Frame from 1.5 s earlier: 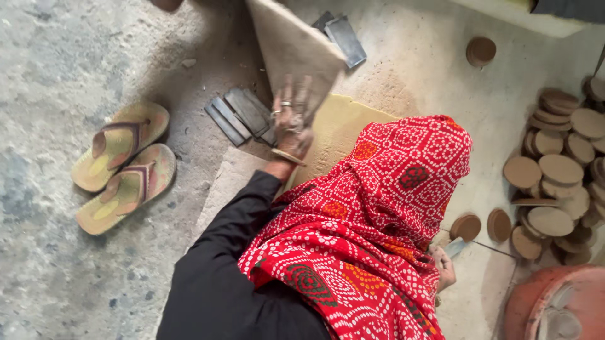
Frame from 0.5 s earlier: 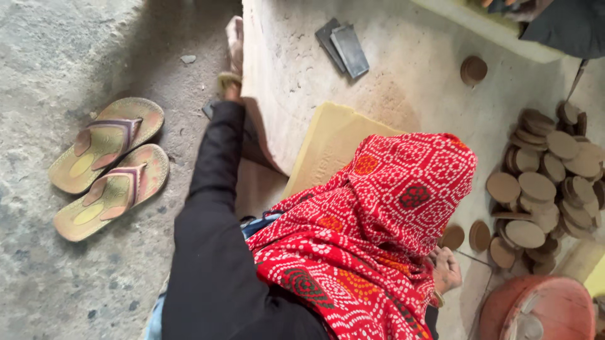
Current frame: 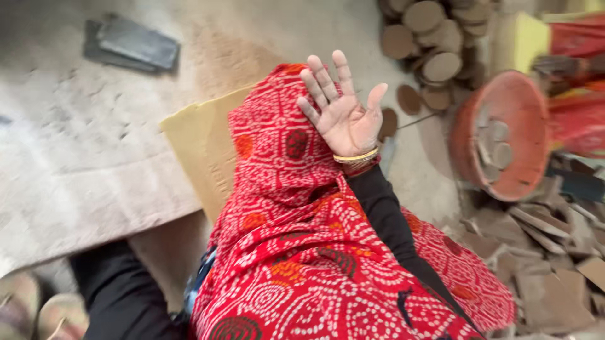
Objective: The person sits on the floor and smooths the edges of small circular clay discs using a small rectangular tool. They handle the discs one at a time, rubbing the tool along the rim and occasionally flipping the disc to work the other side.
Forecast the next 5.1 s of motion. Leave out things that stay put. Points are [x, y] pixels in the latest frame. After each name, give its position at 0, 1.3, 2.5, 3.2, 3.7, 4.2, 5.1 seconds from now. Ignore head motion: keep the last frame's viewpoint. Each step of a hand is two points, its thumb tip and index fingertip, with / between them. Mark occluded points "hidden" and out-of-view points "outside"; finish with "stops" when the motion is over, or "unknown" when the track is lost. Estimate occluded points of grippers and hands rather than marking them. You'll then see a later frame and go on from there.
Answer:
dusty off-white floor mat: [123, 132] [170, 44] [171, 41] [166, 31] [322, 54] stops
orange-tipped finger guard: hidden hidden hidden hidden outside [53, 166] [353, 59]
left hand: outside [145, 32]/[82, 34] [170, 144]/[148, 123] [148, 135]/[144, 129] outside [52, 150]/[63, 163] [312, 48]/[298, 52]
right hand: [389, 90]/[341, 59] [215, 107]/[216, 102] [179, 125]/[177, 112] [175, 126]/[175, 115] [201, 182]/[183, 172] [233, 223]/[227, 214] [356, 193]/[357, 183]

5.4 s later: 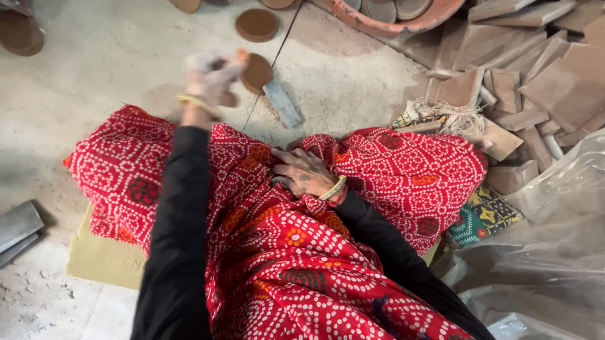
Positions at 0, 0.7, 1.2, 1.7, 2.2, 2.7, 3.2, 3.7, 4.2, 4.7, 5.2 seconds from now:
orange-tipped finger guard: [241, 58] [345, 127] [345, 127] [345, 127] [345, 127] [306, 118] [306, 119] [304, 122] [298, 118] [293, 119] [296, 97]
left hand: [241, 60]/[237, 69] [285, 148]/[279, 146] [278, 144]/[278, 137] [288, 121]/[289, 112] [310, 143]/[312, 137] [308, 124]/[310, 118] [304, 127]/[302, 113] [301, 123]/[294, 110] [294, 121]/[291, 106] [286, 117]/[286, 112] [291, 112]/[292, 110]
right hand: [285, 181]/[277, 171] [281, 187]/[278, 178] [321, 135]/[324, 131] [335, 128]/[339, 115] [330, 115]/[333, 108] [313, 121]/[314, 110] [309, 126]/[310, 111] [311, 123]/[313, 117] [311, 137]/[299, 116] [306, 148]/[296, 117] [297, 140]/[300, 115]

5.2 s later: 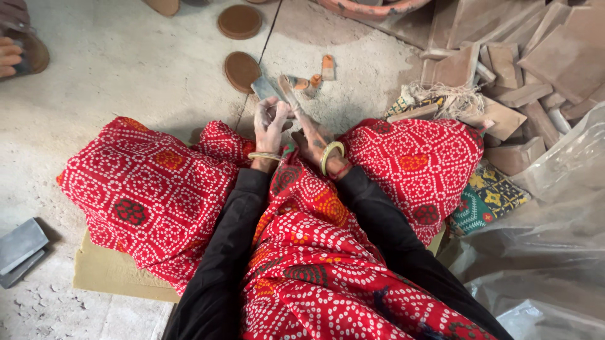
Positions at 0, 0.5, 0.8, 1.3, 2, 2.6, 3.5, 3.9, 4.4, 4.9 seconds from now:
orange-tipped finger guard: [287, 90] [306, 93] [304, 81] [284, 98] [289, 106] [301, 124] [356, 91] [345, 93] [332, 79] [344, 81]
orange-tipped finger guard: [299, 83] [299, 83] [299, 83] [299, 83] [299, 83] [299, 83] [299, 83] [296, 78] [312, 103] [312, 104]
left hand: [284, 106]/[285, 104] [322, 106]/[332, 112] [316, 95]/[318, 95] [291, 118]/[314, 114] [299, 116]/[313, 117] [317, 140]/[325, 141] [285, 86]/[287, 78] [294, 83]/[294, 76] [306, 107]/[301, 99] [310, 111]/[304, 101]
right hand: [293, 133]/[293, 108] [319, 107]/[311, 101] [304, 122]/[302, 103] [292, 155]/[286, 120] [309, 165]/[291, 118] [306, 165]/[297, 112] [340, 100]/[350, 83] [329, 105]/[340, 86] [311, 109]/[319, 95] [318, 106]/[323, 96]

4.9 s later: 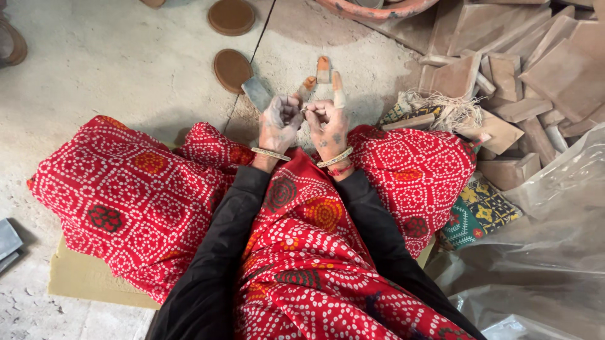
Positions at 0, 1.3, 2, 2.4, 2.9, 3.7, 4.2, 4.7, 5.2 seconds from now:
orange-tipped finger guard: [337, 86] [314, 105] [304, 104] [342, 98] [363, 104] [334, 94] [333, 88] [317, 96] [311, 100]
orange-tipped finger guard: [302, 110] [291, 95] [282, 94] [287, 100] [288, 49] stops
orange-tipped finger guard: [323, 69] [323, 69] [323, 69] [323, 69] [321, 69] [306, 113] [301, 109] [287, 97] [276, 88]
left hand: [301, 115]/[296, 104] [289, 109]/[288, 105] [275, 98]/[290, 100] [280, 93]/[293, 96] [315, 90]/[317, 83] [302, 112]/[302, 112] [297, 112]/[297, 113] [294, 107]/[293, 106] [280, 97]/[293, 98]
right hand: [309, 111]/[315, 101] [297, 130]/[317, 97] [291, 136]/[297, 110] [315, 116]/[343, 89] [338, 111]/[364, 95] [308, 114]/[328, 86] [309, 112]/[317, 105] [302, 128]/[306, 97] [291, 138]/[308, 95]

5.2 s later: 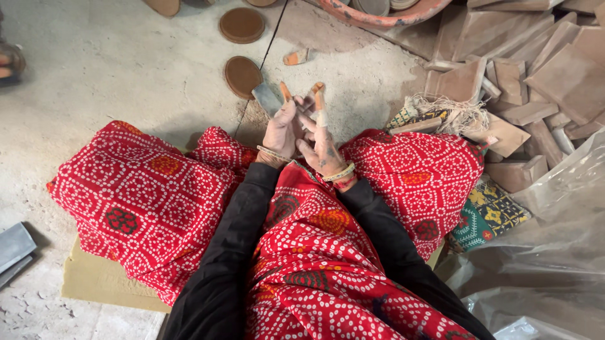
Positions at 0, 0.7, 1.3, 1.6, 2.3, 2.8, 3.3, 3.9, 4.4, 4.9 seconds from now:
orange-tipped finger guard: [320, 106] [326, 103] [336, 94] [332, 95] [340, 90] [323, 96] [310, 102] [301, 106] [316, 103] [332, 99]
orange-tipped finger guard: [286, 94] [284, 97] [295, 106] [298, 117] [312, 90] [307, 95] [295, 104] hidden hidden [312, 100]
left hand: [289, 103]/[302, 103] [291, 105]/[304, 104] [295, 114]/[308, 111] [300, 120]/[305, 118] [297, 106]/[294, 105] [302, 119]/[301, 111] [298, 135]/[293, 121] [283, 128]/[283, 114] [302, 136]/[298, 121] [309, 121]/[304, 117]
right hand: [299, 143]/[317, 101] [306, 140]/[321, 96] [338, 120]/[334, 85] [341, 116]/[329, 89] [339, 122]/[333, 79] [319, 114]/[301, 101] [296, 129]/[294, 132] [292, 130]/[303, 97] [311, 121]/[292, 113] [355, 110]/[327, 85]

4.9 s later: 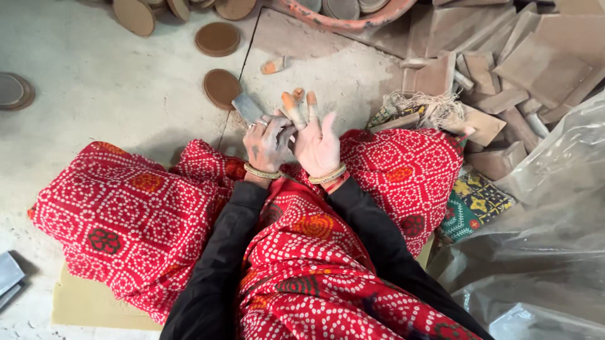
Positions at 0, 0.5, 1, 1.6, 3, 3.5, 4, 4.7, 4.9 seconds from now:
orange-tipped finger guard: [312, 104] [307, 108] [317, 104] [309, 112] [298, 134] [319, 114] [340, 95] [313, 105] [313, 106]
orange-tipped finger guard: [291, 107] [289, 107] [293, 109] [283, 122] hidden hidden [330, 99] [308, 115] [308, 116]
orange-tipped finger guard: [298, 95] [298, 95] [298, 95] [298, 95] [298, 95] [298, 95] [293, 90] [299, 115] [298, 118]
left hand: [291, 127]/[286, 124] [285, 126]/[285, 121] [300, 139]/[300, 132] [297, 140]/[302, 123] [287, 145]/[281, 140] [279, 126]/[280, 123] [301, 101]/[306, 83] [296, 120]/[297, 117] [298, 123]/[298, 122]
right hand: [335, 112]/[306, 90] [329, 113]/[298, 95] [335, 118]/[312, 93] [324, 126]/[295, 108] [290, 167]/[288, 152] [294, 136]/[294, 126] [333, 97]/[335, 88] [303, 120]/[307, 108] [303, 120]/[306, 100]

